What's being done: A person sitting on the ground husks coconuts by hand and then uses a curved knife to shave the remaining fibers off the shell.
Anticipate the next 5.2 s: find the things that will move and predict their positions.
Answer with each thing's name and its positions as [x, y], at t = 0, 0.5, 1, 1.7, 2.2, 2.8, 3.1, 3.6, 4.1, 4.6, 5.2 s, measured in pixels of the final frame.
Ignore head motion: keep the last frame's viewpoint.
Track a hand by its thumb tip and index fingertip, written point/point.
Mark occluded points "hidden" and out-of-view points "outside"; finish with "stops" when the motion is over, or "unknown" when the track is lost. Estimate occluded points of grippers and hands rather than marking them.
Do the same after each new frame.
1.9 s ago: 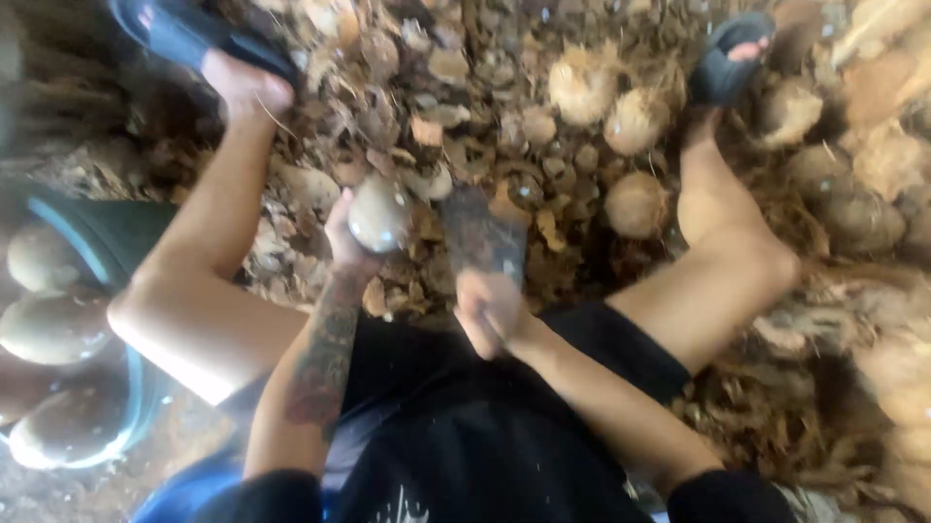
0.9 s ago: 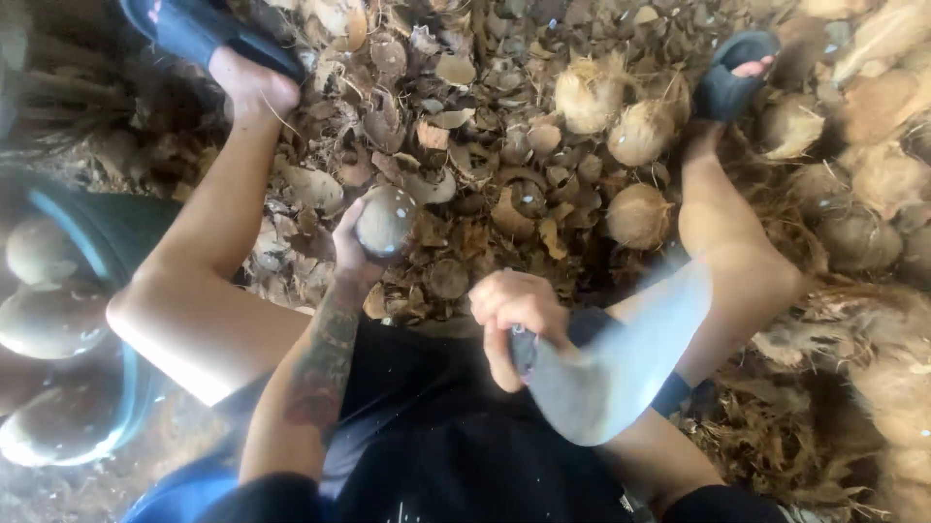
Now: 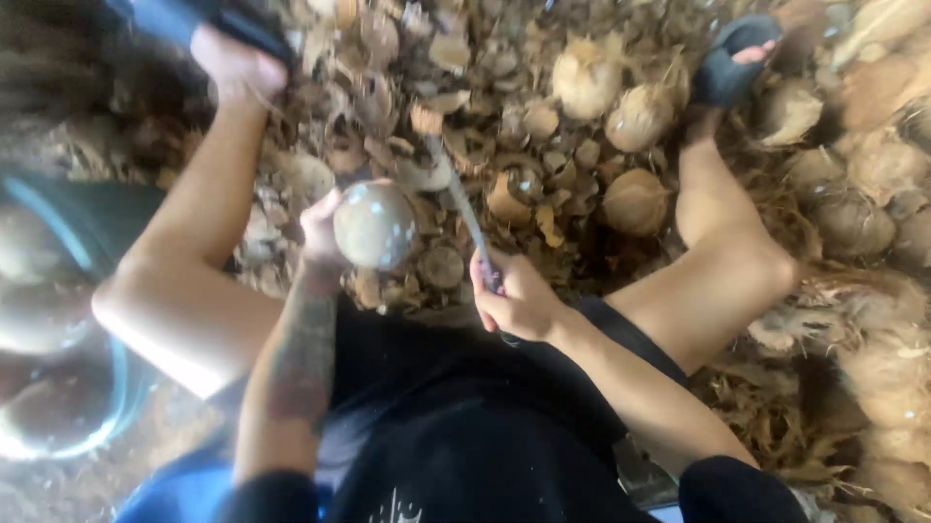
curved knife: [468, 221] [431, 253] [564, 357] [444, 260] [431, 253] [437, 257] [471, 212] [460, 226] [471, 235] [461, 201] hidden
smooth coconut with white spots: [375, 225] [379, 214] [377, 212] [376, 209] [379, 217] [371, 202] [375, 197] [367, 209] [374, 201] [391, 228] [150, 229]
left hand: [341, 192]/[381, 181] [340, 180]/[369, 170] [339, 186]/[368, 173] [350, 186]/[378, 161] [344, 184]/[373, 176] [342, 186]/[367, 163] [320, 182]/[355, 167] [319, 180]/[367, 160] [320, 165]/[378, 158] [368, 188]/[388, 200] [113, 251]/[140, 217]
right hand: [475, 295]/[489, 326] [450, 311]/[461, 316] [456, 311]/[469, 313] [460, 302]/[469, 317] [473, 310]/[479, 325] [454, 308]/[465, 321] [460, 310]/[472, 313] [464, 287]/[466, 276] [458, 278]/[466, 273] [463, 242]/[477, 220] [171, 275]/[166, 167]

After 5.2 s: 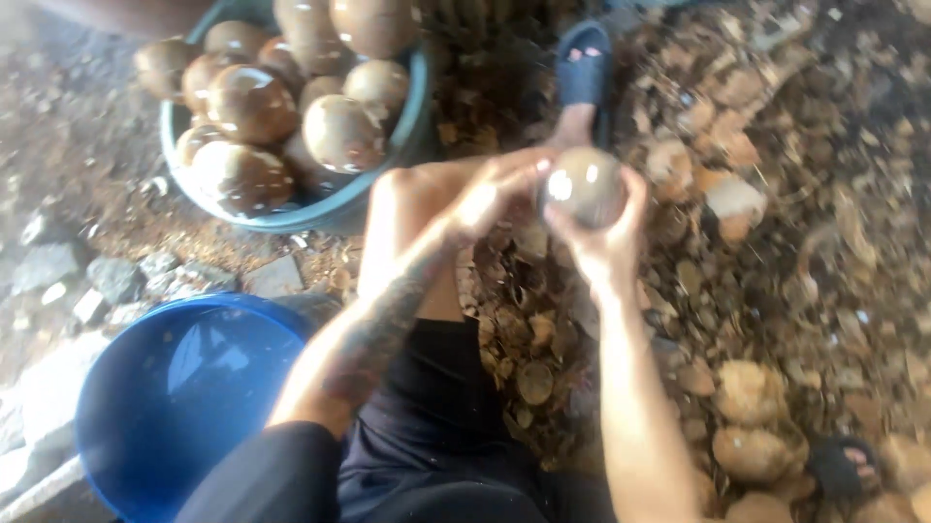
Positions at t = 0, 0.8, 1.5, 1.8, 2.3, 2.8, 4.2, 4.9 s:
curved knife: hidden hidden hidden [650, 364] [714, 413] outside outside [777, 496]
smooth coconut with white spots: [585, 189] [329, 172] [358, 113] stops
tan fibrous coconut: [751, 395] [751, 395] [751, 395] [751, 395] [751, 395] [751, 395] [596, 315] [598, 324]
smooth brown coconut: [343, 134] [286, 214] [305, 169] stops
left hand: [547, 170]/[561, 163] [302, 225]/[255, 208] [467, 155]/[453, 138] [580, 259]/[574, 248] [576, 274]/[573, 259] [720, 404]/[764, 381] [603, 283]/[609, 290] [617, 296]/[612, 283]
right hand: [531, 207]/[613, 162] [356, 210]/[299, 146] [620, 189]/[638, 159] [592, 372]/[617, 369] [608, 401]/[605, 395] outside outside [603, 429]/[592, 438]

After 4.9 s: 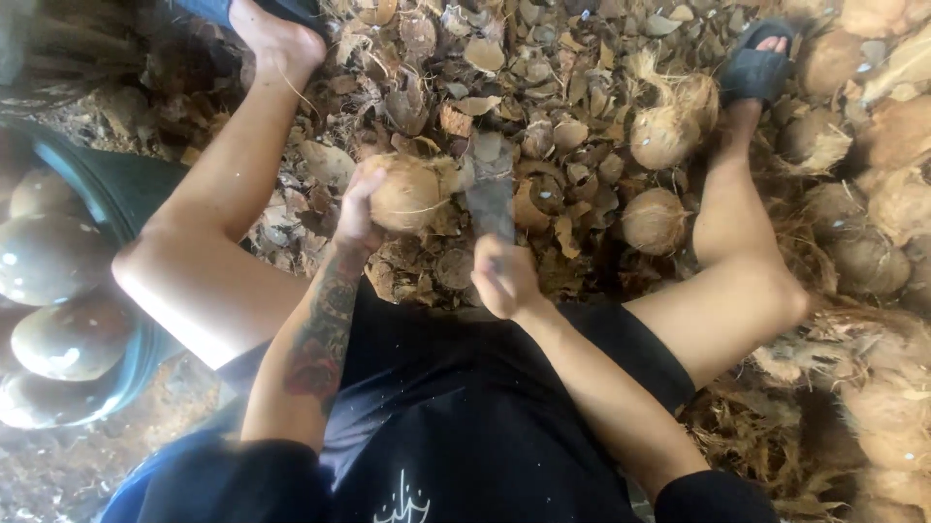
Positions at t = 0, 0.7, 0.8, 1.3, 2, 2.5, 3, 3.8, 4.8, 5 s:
curved knife: [492, 211] [495, 176] [501, 167] stops
tan fibrous coconut: [407, 195] [414, 204] [416, 205] [448, 235] [425, 196] [432, 209] [441, 216] [435, 205] [425, 195] [394, 205]
tuft of coconut husk: hidden hidden hidden [469, 207] [671, 152] hidden hidden hidden hidden hidden
left hand: [381, 163]/[388, 152] [380, 197]/[408, 157] [382, 196]/[410, 154] [470, 249]/[465, 196] [412, 186]/[435, 151] [453, 219]/[433, 167] [434, 222]/[448, 168] [406, 171]/[442, 166] [437, 222]/[425, 165] [341, 52]/[332, 7]
right hand: [474, 270]/[481, 282] [485, 216]/[502, 208] [484, 195]/[489, 187] [449, 210]/[454, 198] [691, 139]/[667, 161] [448, 195]/[445, 190] [479, 173]/[476, 175] [491, 167]/[491, 171] [915, 202]/outside [890, 270]/[930, 267]

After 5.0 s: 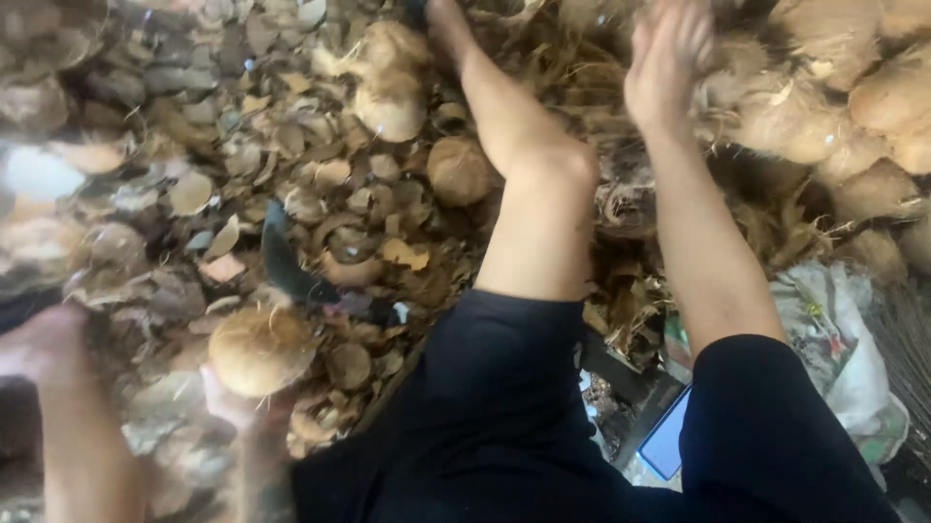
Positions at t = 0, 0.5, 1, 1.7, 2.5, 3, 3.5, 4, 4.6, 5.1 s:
curved knife: [294, 279] [294, 279] [300, 238] [309, 267] [275, 374] [264, 377] [264, 376] [277, 363] [378, 436] [273, 399]
tan fibrous coconut: [262, 350] [207, 358] [221, 328] [214, 355] [235, 344] [233, 343] [236, 341] [235, 340] [233, 342] [244, 333]
left hand: [66, 313]/[26, 283] outside [154, 370]/[178, 330] [148, 379]/[180, 330] [173, 352]/[211, 311] [177, 353]/[206, 316] [173, 346]/[208, 313] [176, 346]/[200, 314] [168, 360]/[205, 322] [176, 369]/[207, 315]
right hand: [637, 32]/[659, 2] [572, 32]/[573, 23] [365, 296]/[354, 259] [350, 305]/[359, 274] [344, 390]/[367, 396] [343, 399]/[366, 402] [346, 397]/[349, 401] [350, 390]/[360, 388] [296, 439]/[328, 423] [350, 446]/[362, 446]

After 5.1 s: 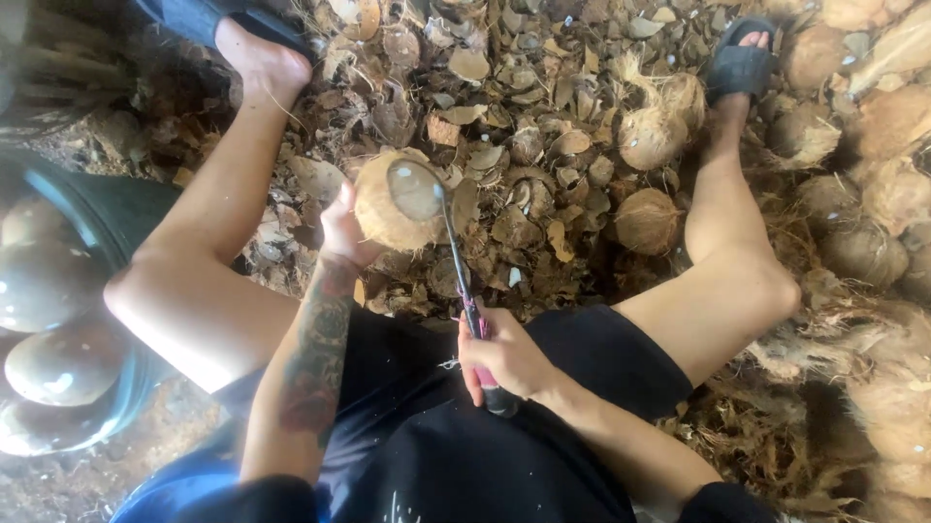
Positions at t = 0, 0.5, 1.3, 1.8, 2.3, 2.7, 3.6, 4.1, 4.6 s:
curved knife: [461, 276] [593, 392] [454, 254] [481, 212] [476, 249] [439, 241] [684, 356] [445, 245] [649, 316]
tan fibrous coconut: [400, 200] [402, 211] [389, 206] [388, 194] [392, 202] [394, 197] [379, 196] [392, 201] [380, 202]
left hand: [341, 179]/[387, 164] [375, 181]/[399, 174] [345, 182]/[388, 163] [346, 191]/[382, 157] [365, 165]/[384, 160] [364, 191]/[390, 165] [333, 171]/[372, 164] [348, 177]/[379, 169] [343, 168]/[371, 161]
right hand: [457, 359]/[469, 367] [482, 332]/[490, 340] [474, 326]/[489, 340] [464, 304]/[464, 304] [470, 311]/[475, 318] [454, 312]/[456, 305] [526, 310]/[551, 319] [448, 297]/[453, 294] [497, 299]/[515, 308]

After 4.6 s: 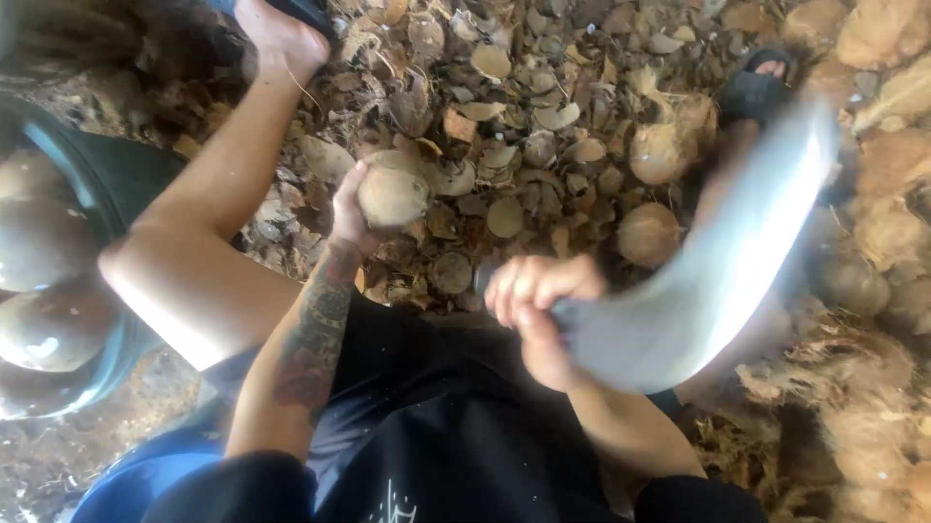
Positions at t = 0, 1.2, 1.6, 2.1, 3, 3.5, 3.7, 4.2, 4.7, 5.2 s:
curved knife: [669, 327] [532, 207] [485, 258] [458, 256] [525, 200] [453, 219] [508, 197] [471, 247] [452, 235] [537, 328]
tan fibrous coconut: [393, 190] [404, 203] [372, 197] [391, 194] [395, 187] [405, 179] [392, 173] [387, 186] [402, 192] [407, 205]
left hand: [360, 153]/[387, 148] [364, 171]/[401, 165] [332, 163]/[363, 140] [353, 161]/[386, 152] [357, 163]/[390, 145] [365, 155]/[403, 143] [338, 161]/[380, 145] [339, 165]/[378, 152] [370, 156]/[402, 159] [374, 164]/[401, 168]
right hand: [517, 298]/[533, 309] [488, 273]/[495, 293] [474, 284]/[477, 292] [458, 285]/[462, 285] [495, 269]/[499, 279] [461, 291]/[463, 287] [479, 265]/[488, 252] [460, 278]/[466, 284] [470, 285]/[480, 303] [481, 285]/[499, 296]

